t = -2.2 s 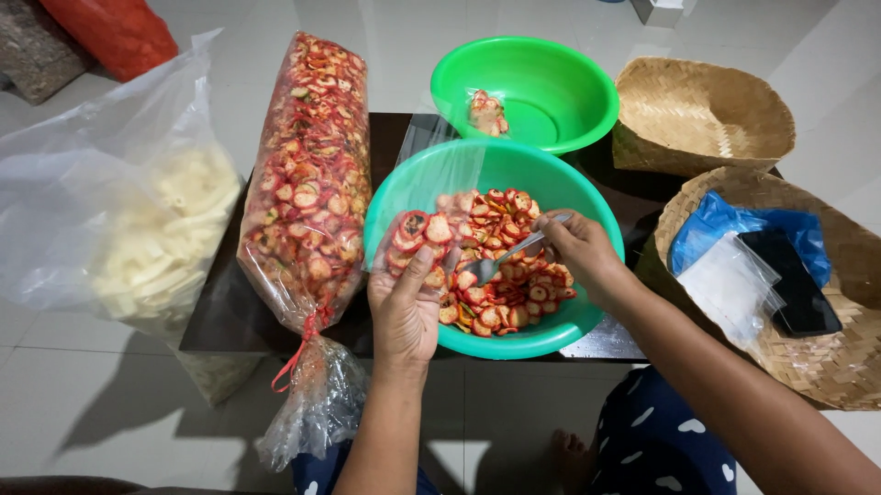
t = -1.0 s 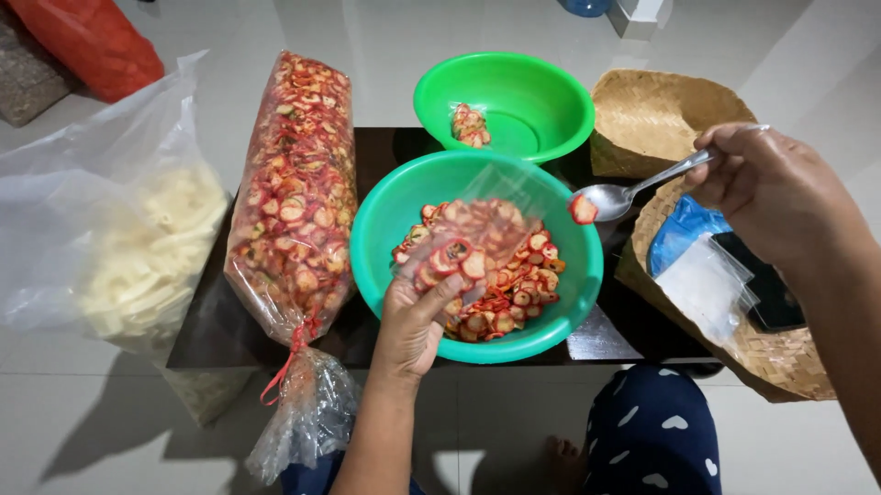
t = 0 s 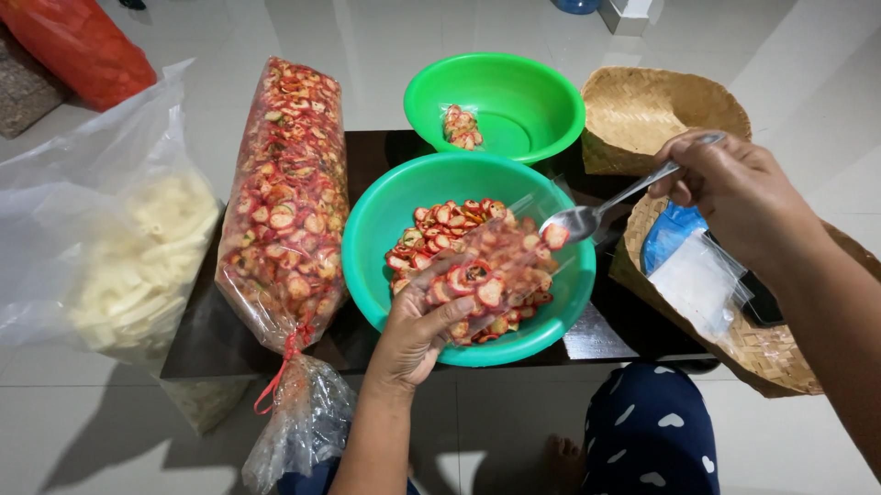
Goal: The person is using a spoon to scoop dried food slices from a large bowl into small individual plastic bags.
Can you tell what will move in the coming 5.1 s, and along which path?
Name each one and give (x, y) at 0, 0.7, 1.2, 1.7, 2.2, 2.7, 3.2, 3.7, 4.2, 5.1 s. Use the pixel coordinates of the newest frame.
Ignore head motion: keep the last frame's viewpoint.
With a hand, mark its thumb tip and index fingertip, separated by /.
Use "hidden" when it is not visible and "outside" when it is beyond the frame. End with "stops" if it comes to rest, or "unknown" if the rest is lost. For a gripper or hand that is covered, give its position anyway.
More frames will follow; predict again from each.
metal spoon: (626, 193) (573, 227) (589, 201) (597, 183) (509, 269) (531, 258) (523, 262) (508, 256) (511, 249) (632, 159)
small clear plastic bag of dried slices: (498, 265) (491, 269) (492, 266) (411, 238) (384, 226) (381, 224) (386, 221) (388, 220) (390, 224) (473, 242)
red-edged dried slice: (555, 235) (505, 290) hidden hidden hidden hidden hidden hidden hidden hidden
red-edged dried slice: hidden hidden hidden hidden hidden hidden hidden (460, 273) (454, 268) (550, 185)
left hand: (470, 302)/(467, 260) (469, 300)/(466, 258) (462, 295)/(457, 254) (401, 266)/(387, 233) (363, 253)/(356, 226) (368, 254)/(357, 230) (376, 257)/(361, 231) (378, 258)/(365, 231) (376, 255)/(367, 229) (435, 274)/(442, 248)
right hand: (679, 144)/(658, 161) (609, 176)/(594, 196) (637, 151)/(618, 170) (656, 156)/(644, 161) (536, 244)/(521, 246) (569, 237)/(554, 238) (553, 237)/(539, 242) (540, 231)/(527, 236) (549, 220)/(534, 227) (711, 105)/(679, 123)

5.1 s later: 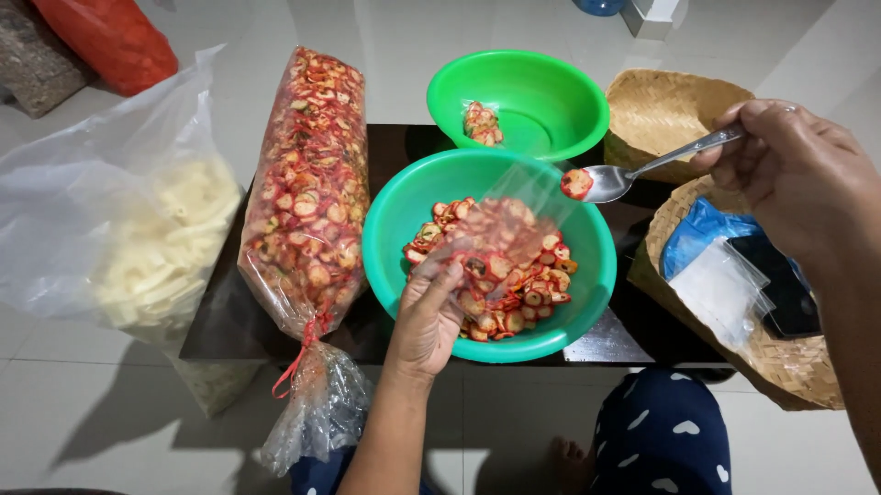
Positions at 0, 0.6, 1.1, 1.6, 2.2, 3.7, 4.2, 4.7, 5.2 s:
metal spoon: (663, 159) (634, 185) (584, 203) (572, 195) (581, 188) (573, 201) (576, 198) (599, 192) (578, 212)
small clear plastic bag of dried slices: (497, 237) (519, 250) (523, 262) (524, 267) (523, 267) (522, 265) (522, 265) (521, 258) (515, 254)
red-edged dried slice: (577, 183) (550, 223) (510, 252) (502, 252) (502, 252) (495, 254) (496, 254) hidden hidden
left hand: (458, 267)/(465, 242) (473, 276)/(475, 247) (478, 276)/(488, 255) (478, 282)/(478, 252) stops
right hand: (750, 107)/(715, 125) (691, 133)/(662, 161) (627, 146)/(607, 173) (610, 136)/(585, 183) (623, 125)/(594, 180) (613, 143)/(589, 177) (615, 140)/(591, 185) (649, 132)/(622, 170) (621, 156)/(596, 187)

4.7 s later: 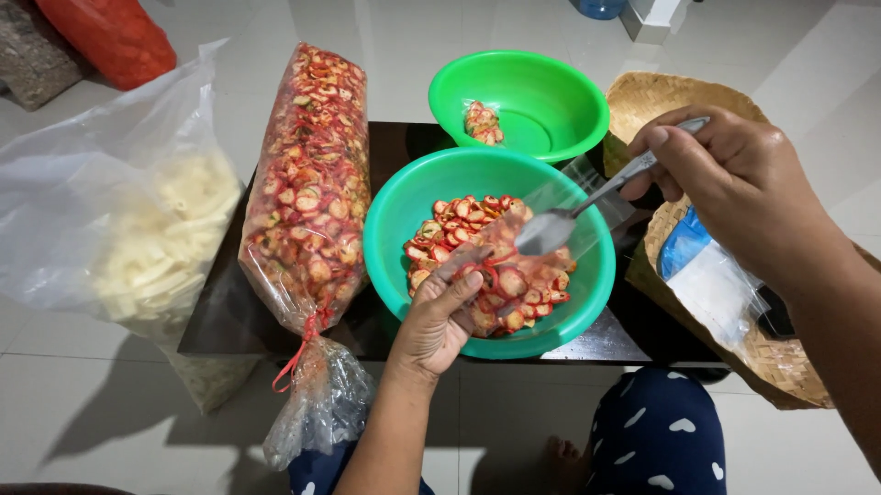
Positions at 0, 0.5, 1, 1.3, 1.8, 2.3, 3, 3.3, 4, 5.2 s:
metal spoon: (603, 190) (581, 209) (597, 186) (664, 119) (540, 245) (535, 266) (556, 274) (541, 284) (542, 282) (548, 288)
small clear plastic bag of dried slices: (523, 254) (517, 251) (508, 242) (468, 230) (426, 219) (419, 219) (423, 219) (428, 219) (437, 220) (443, 220)
left hand: (478, 276)/(485, 248) (479, 278)/(481, 250) (471, 267)/(473, 250) (450, 258)/(440, 235) (415, 242)/(409, 229) (418, 248)/(404, 232) (421, 246)/(403, 231) (426, 247)/(407, 233) (429, 252)/(410, 234) (433, 253)/(414, 233)
right hand: (654, 131)/(625, 168) (625, 154)/(600, 185) (653, 130)/(625, 159) (748, 83)/(715, 99) (576, 214)/(560, 218) (561, 237)/(549, 240) (567, 261)/(562, 253) (569, 263)/(558, 259) (560, 273)/(564, 280) (581, 269)/(566, 266)

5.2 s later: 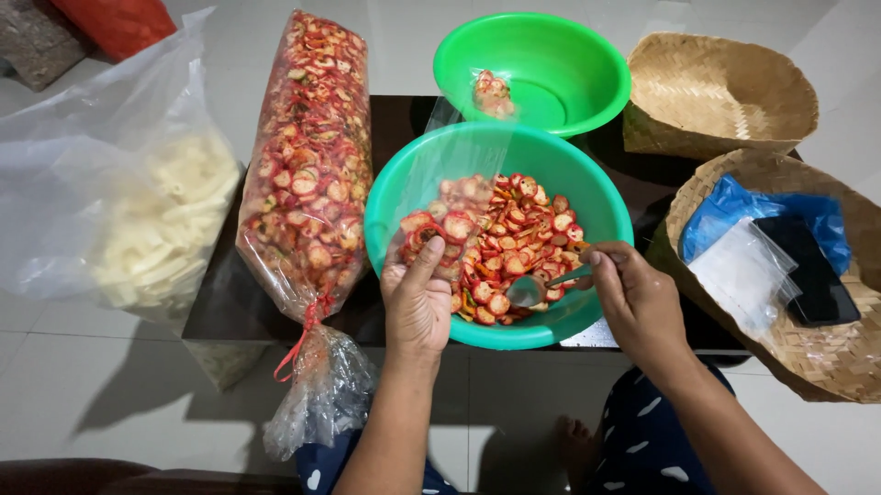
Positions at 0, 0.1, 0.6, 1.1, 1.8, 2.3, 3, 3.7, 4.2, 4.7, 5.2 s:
metal spoon: (562, 279) (559, 281) (556, 276) (546, 284) (606, 250) (757, 168) (686, 196) (619, 192) (613, 182) (609, 173) (690, 63)
small clear plastic bag of dried slices: (449, 206) (449, 207) (450, 206) (450, 204) (460, 209) (511, 230) (537, 259) (548, 262) (541, 259) (537, 256) (472, 215)
red-edged dried slice: hidden hidden (496, 306) (486, 313) (536, 269) (655, 189) (581, 245) (535, 255) (520, 251) (512, 247) hidden
left hand: (438, 242)/(418, 220) (437, 243)/(418, 221) (439, 242)/(418, 220) (439, 245)/(417, 223) (440, 244)/(416, 220) (478, 267)/(456, 224) (495, 282)/(484, 240) (496, 283)/(487, 239) (491, 280)/(485, 236) (490, 280)/(486, 234) (457, 252)/(439, 224)
right hand: (598, 260)/(582, 256) (603, 256)/(584, 255) (598, 243)/(587, 280) (576, 252)/(580, 300) (679, 207)/(640, 232) outside/(841, 134) (756, 137)/(715, 170) (665, 128)/(631, 187) (665, 110)/(630, 158) (666, 97)/(631, 149) outside/(762, 20)

